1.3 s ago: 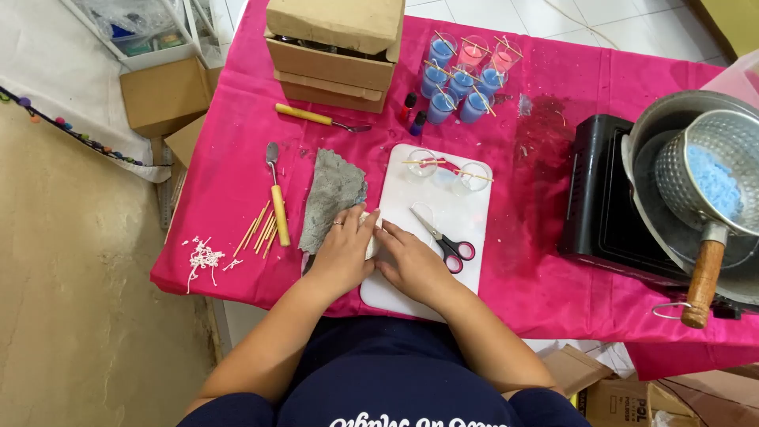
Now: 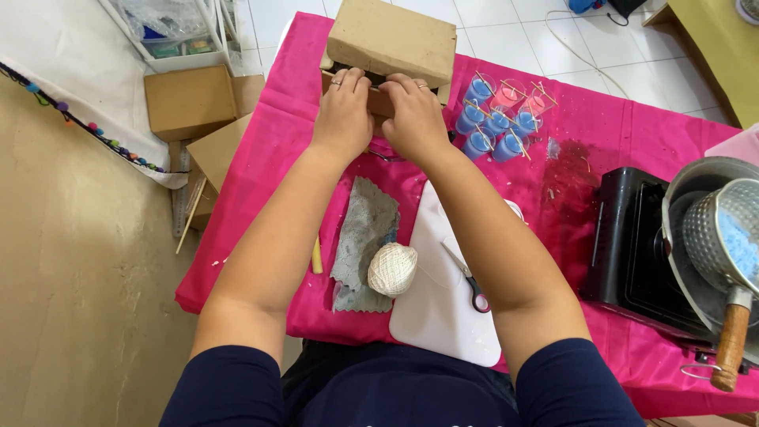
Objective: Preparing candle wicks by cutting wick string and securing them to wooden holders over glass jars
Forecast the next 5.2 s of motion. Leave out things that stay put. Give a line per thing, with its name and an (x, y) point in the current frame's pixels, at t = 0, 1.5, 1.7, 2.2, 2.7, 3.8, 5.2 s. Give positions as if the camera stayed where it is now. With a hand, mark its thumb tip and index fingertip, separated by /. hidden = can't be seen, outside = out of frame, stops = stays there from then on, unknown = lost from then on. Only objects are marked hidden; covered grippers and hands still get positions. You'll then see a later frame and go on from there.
small clear glass jar: hidden (413, 196) (431, 230) (448, 254) stops
lidded brown cardboard box: (389, 62) (388, 87) stops
left hand: (361, 112)/(367, 85) (435, 225)/(416, 184) (446, 262)/(434, 216) (420, 299)/(417, 250) (406, 299)/(414, 253) (264, 270)/(262, 263) (429, 244)/(430, 247)
right hand: (396, 119)/(383, 89) (436, 220)/(440, 206) (452, 249)/(457, 241) (451, 282)/(449, 278) (462, 284)/(463, 276) (309, 268)/(307, 263) (461, 250)/(453, 250)

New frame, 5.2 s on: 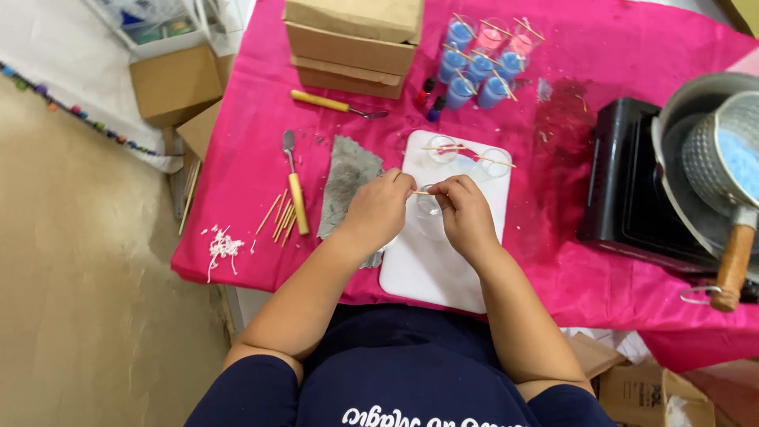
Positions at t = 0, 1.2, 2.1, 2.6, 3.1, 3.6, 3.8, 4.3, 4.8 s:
ball of white wick string: hidden (397, 214) (373, 203) (395, 203) (412, 218) stops
thin wooden stick: (422, 192) (436, 198) (436, 198) (436, 198) (436, 198) (436, 198) (436, 198) (438, 198) (428, 232)
left hand: (406, 189)/(408, 192) (405, 231)/(399, 200) (371, 219)/(364, 181) (417, 247)/(397, 198) (450, 275)/(450, 261) (435, 260)/(433, 261) (424, 243)/(423, 250) (413, 229)/(416, 233) (417, 227)/(425, 226)
right hand: (441, 192)/(432, 193) (450, 241)/(451, 233) (515, 235)/(514, 221) (468, 255)/(466, 250) (452, 270)/(455, 261) (445, 256)/(449, 249) (447, 226)/(452, 216) (443, 203)/(443, 201) (432, 240)/(432, 225)

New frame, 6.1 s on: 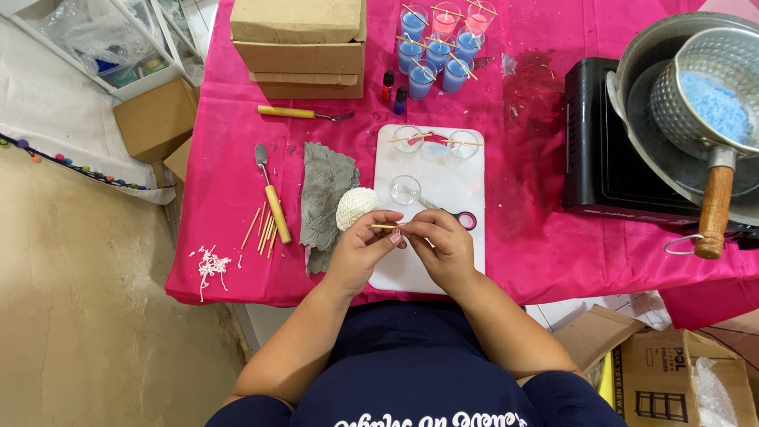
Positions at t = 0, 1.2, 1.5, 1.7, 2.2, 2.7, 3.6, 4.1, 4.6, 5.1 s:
thin wooden stick: (393, 227) (393, 225) (398, 219) (397, 220) (393, 236) (393, 248) (398, 221) (395, 230) (398, 242) (400, 224)
left hand: (400, 237)/(399, 215) (395, 233)/(402, 223) (399, 236)/(399, 231) (391, 233)/(392, 230) (388, 233)/(388, 229) (396, 239)/(396, 234) (396, 232)/(396, 232) (391, 227)/(392, 226) (402, 234)/(402, 231) (409, 233)/(409, 229)
right hand: (406, 229)/(402, 228) (413, 224)/(402, 229) (418, 220)/(406, 223) (414, 219)/(404, 222) (411, 229)/(400, 238) (406, 235)/(403, 245) (412, 216)/(407, 220) (409, 223)/(402, 231) (413, 230)/(409, 243) (417, 219)/(408, 227)

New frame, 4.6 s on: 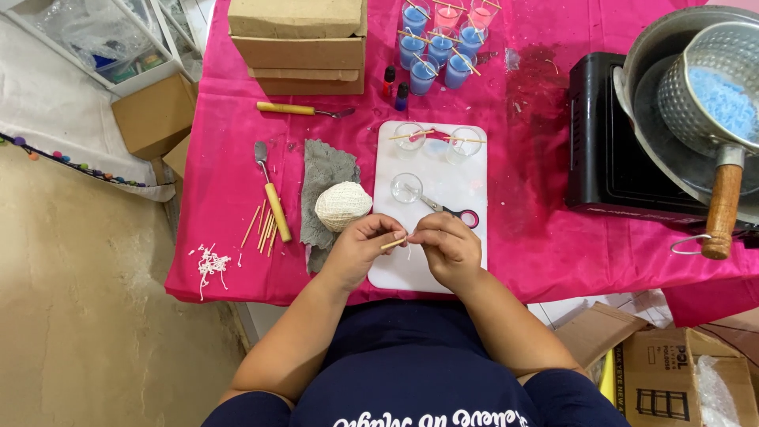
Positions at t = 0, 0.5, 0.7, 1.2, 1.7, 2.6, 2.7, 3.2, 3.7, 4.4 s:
thin wooden stick: (400, 241) (402, 223) (403, 216) (402, 221) (401, 232) (398, 247) (399, 247) (408, 253) (406, 244) (408, 246)
left hand: (404, 233)/(404, 229) (411, 231)/(411, 228) (410, 230)/(410, 231) (400, 229)/(400, 226) (399, 230)/(395, 228) (406, 253)/(396, 244) (406, 253)/(398, 244) (404, 254)/(397, 244) (398, 240)/(396, 235) (398, 241)/(395, 238)
right hand: (416, 229)/(411, 242) (419, 218)/(410, 226) (418, 216)/(410, 220) (406, 223)/(401, 222) (410, 229)/(408, 230) (406, 252)/(405, 250) (407, 252)/(406, 249) (403, 249)/(406, 245) (401, 231)/(402, 228) (403, 238)/(402, 233)

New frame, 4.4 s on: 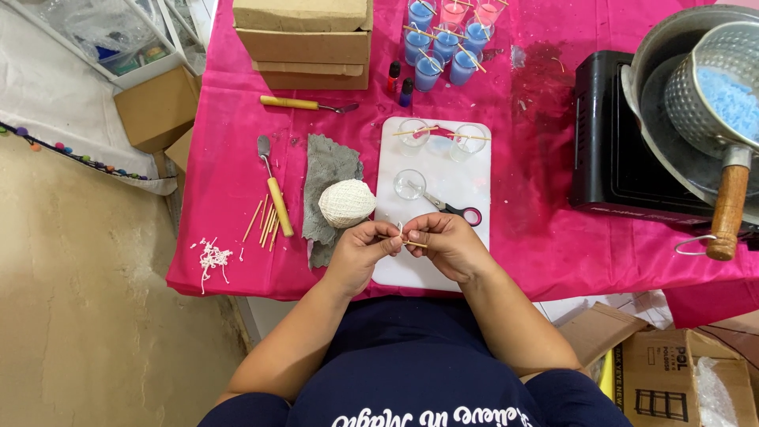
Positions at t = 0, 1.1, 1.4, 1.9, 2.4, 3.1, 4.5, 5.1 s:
right hand: (407, 235)/(406, 230) (409, 244)/(420, 211) (407, 238)/(425, 205) (409, 245)/(423, 208) (411, 248)/(417, 215) (407, 243)/(437, 213) stops

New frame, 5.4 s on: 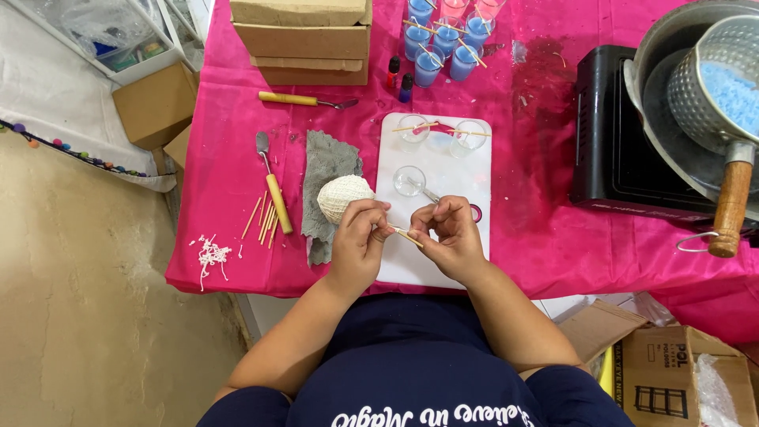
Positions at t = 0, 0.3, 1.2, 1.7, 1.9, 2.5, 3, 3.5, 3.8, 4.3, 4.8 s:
thin wooden stick: (408, 237) (406, 235) (393, 224) (401, 218) (402, 219) (390, 219) (393, 216) (395, 220) (396, 221) (393, 229) (393, 226)
left hand: (392, 222)/(384, 229) (386, 220)/(380, 229) (399, 225)/(389, 229) (396, 223)/(393, 225) (408, 230)/(401, 218) (390, 218)/(392, 222) (386, 215)/(392, 220) (393, 220)/(390, 219) (394, 221)/(392, 224) (386, 215)/(389, 224) (380, 210)/(387, 212)
right hand: (411, 234)/(437, 214) (407, 234)/(432, 216) (388, 242)/(387, 229) (399, 227)/(399, 219) (397, 227)/(399, 217) (397, 230)/(400, 218) (392, 227)/(391, 220) (395, 227)/(395, 224) stops

